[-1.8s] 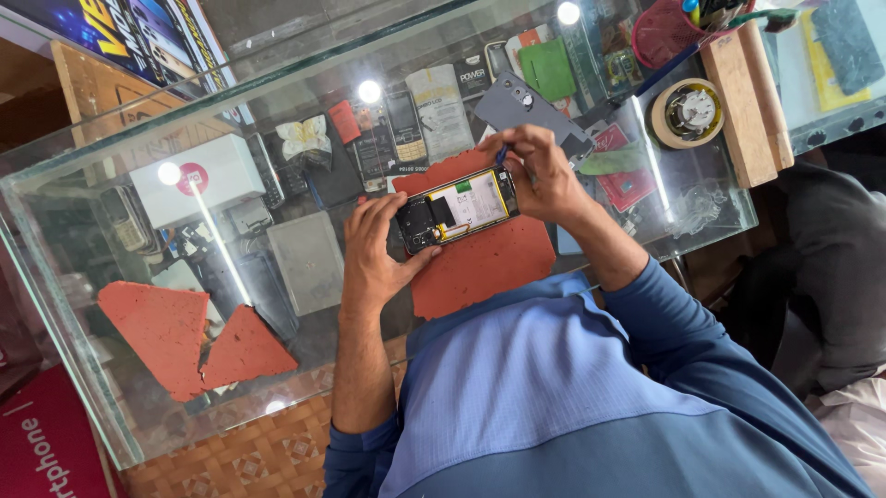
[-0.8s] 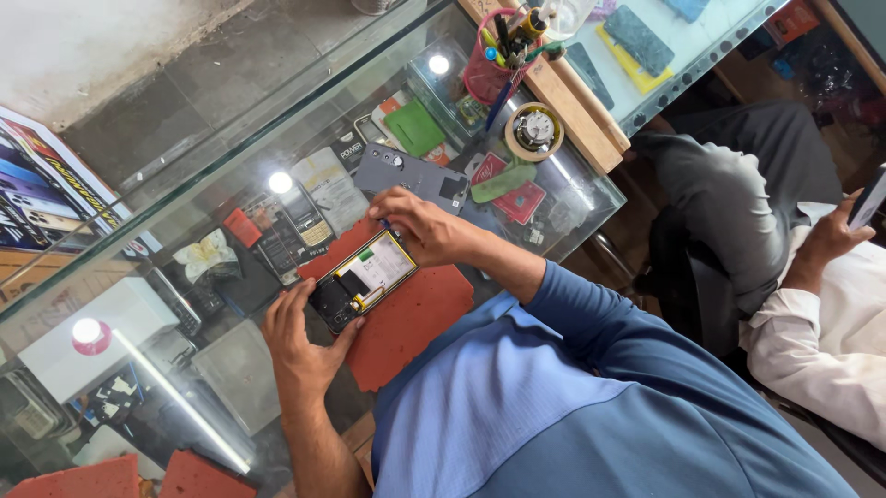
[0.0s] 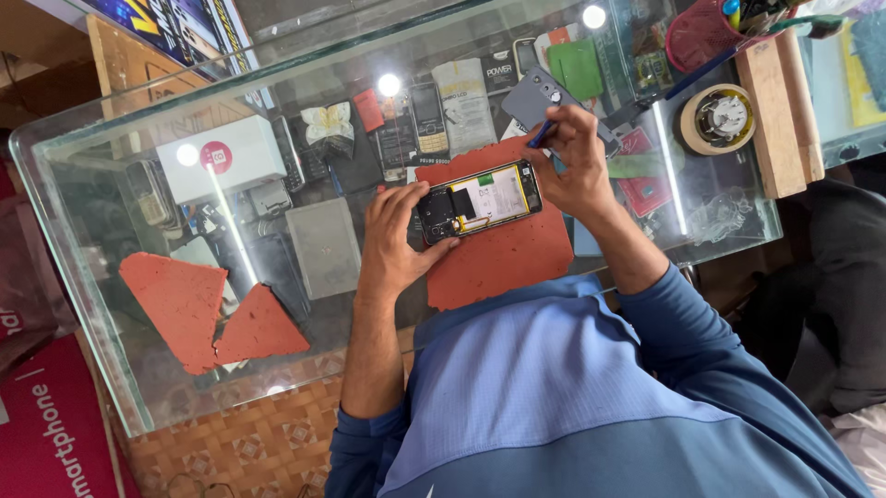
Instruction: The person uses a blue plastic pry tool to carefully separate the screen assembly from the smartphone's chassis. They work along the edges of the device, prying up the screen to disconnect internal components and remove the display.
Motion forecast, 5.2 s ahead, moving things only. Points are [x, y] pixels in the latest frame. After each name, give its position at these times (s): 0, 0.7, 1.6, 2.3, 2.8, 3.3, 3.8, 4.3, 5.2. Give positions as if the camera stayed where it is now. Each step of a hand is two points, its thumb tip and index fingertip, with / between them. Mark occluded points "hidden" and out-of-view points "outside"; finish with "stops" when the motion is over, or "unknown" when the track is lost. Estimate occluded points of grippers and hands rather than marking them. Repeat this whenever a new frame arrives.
opened smartphone: [478, 202] [480, 200] [488, 219] [483, 218] [492, 222] [465, 224] [467, 225] [469, 223] [464, 216]
blue precision screwdriver: [544, 131] [627, 99] [611, 99] stops
left hand: [459, 242]/[425, 184] [478, 233]/[458, 158] [490, 241]/[488, 236] [494, 235]/[509, 207] [493, 247]/[516, 208] [466, 228]/[462, 192] [468, 226]/[470, 199] [441, 211]/[467, 193] [469, 218]/[457, 178]
right hand: [528, 148]/[553, 109] [629, 115]/[633, 95] [553, 171]/[497, 181] [533, 183]/[496, 180] [532, 184]/[487, 177] [570, 118]/[560, 126] [558, 126]/[543, 120] [582, 115]/[561, 100] [538, 144]/[526, 133]

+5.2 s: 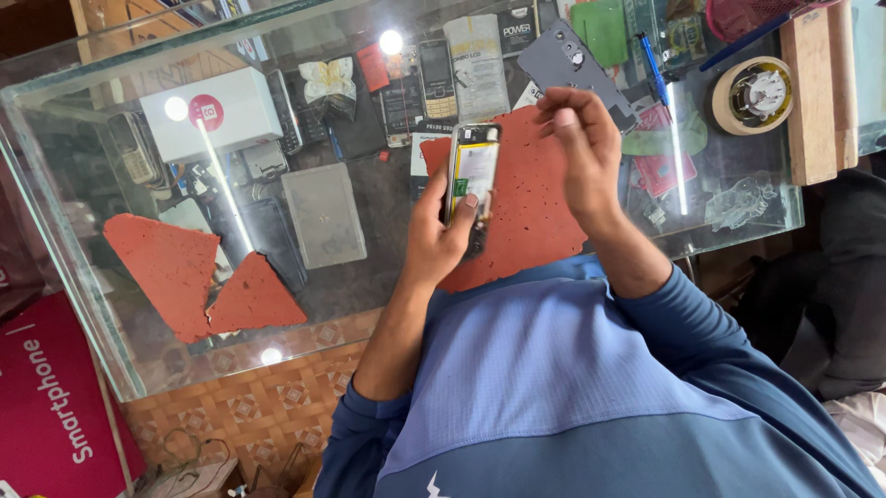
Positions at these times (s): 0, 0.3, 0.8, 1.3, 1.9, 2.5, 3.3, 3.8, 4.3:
opened smartphone: [472, 190] [489, 182] [471, 176] [471, 217] [475, 200] [476, 200] [475, 202] stops
blue precision screwdriver: [653, 69] [653, 69] [653, 69] [658, 47] [539, 133] [534, 137] [519, 144] [565, 114] [607, 113]
left hand: [478, 192]/[466, 148] [503, 200]/[542, 167] [480, 203]/[470, 151] [475, 200]/[464, 157] [512, 224]/[480, 156] [512, 222]/[480, 156] [512, 223]/[481, 156] [506, 156]/[500, 154] [499, 148]/[494, 142]
right hand: [558, 113]/[544, 101] [578, 121]/[505, 126] [576, 127]/[530, 116] [668, 74]/[673, 63] [533, 147]/[569, 121] [528, 147]/[560, 125] [518, 154]/[538, 125] [553, 127]/[594, 92] [583, 129]/[640, 94]

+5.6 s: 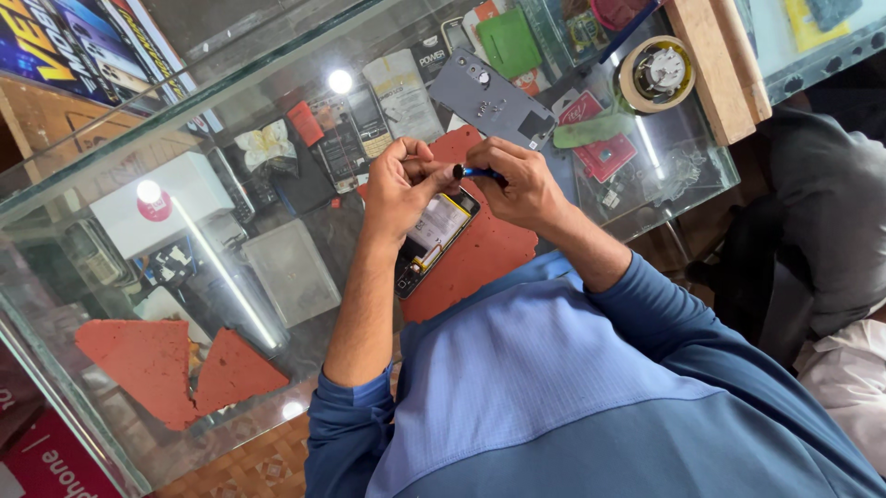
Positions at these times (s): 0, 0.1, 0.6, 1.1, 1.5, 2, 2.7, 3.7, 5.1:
opened smartphone: [432, 235] [432, 235] [432, 235] [432, 235] [427, 228] [439, 221] [426, 216] [426, 219] [418, 214]
blue precision screwdriver: [475, 172] [475, 159] [490, 72] [398, 80] [466, 98] [519, 77] [490, 176] [432, 190] [476, 155]
left hand: [451, 166]/[431, 157] [445, 160]/[436, 156] [366, 216]/[366, 226] [347, 261]/[352, 254] [425, 253]/[382, 219] [462, 229]/[422, 196] [399, 221]/[359, 195] [396, 223]/[359, 199] [383, 251]/[381, 221]
right hand: [480, 174]/[470, 165] [488, 163]/[479, 151] [494, 77]/[486, 65] [404, 81]/[408, 75] [477, 100]/[487, 91] [545, 91]/[527, 81] [495, 186]/[530, 164] [451, 190]/[464, 172] [504, 166]/[495, 152]

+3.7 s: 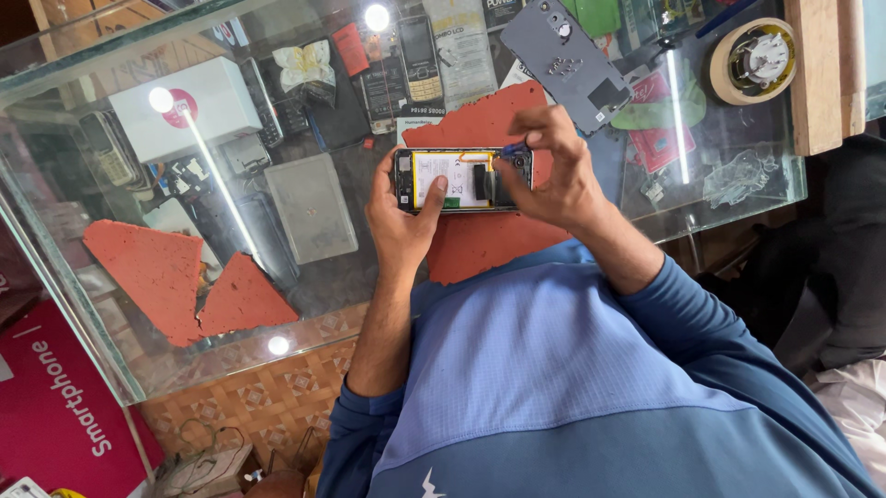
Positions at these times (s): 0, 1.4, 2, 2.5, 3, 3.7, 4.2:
opened smartphone: [464, 180] [456, 173] [435, 184] [442, 183] [435, 191] [459, 180] [450, 205]
blue precision screwdriver: [514, 148] [563, 116] [564, 121] [564, 121] [564, 121] [564, 121] hidden
left hand: [439, 179]/[403, 146] [421, 207]/[422, 174] [454, 210]/[453, 163] [463, 204]/[452, 162] [417, 216]/[438, 159] [484, 221]/[411, 153] [438, 181]/[468, 187]
right hand: [509, 153]/[536, 135] [571, 136]/[567, 118] [580, 125]/[584, 113] unknown

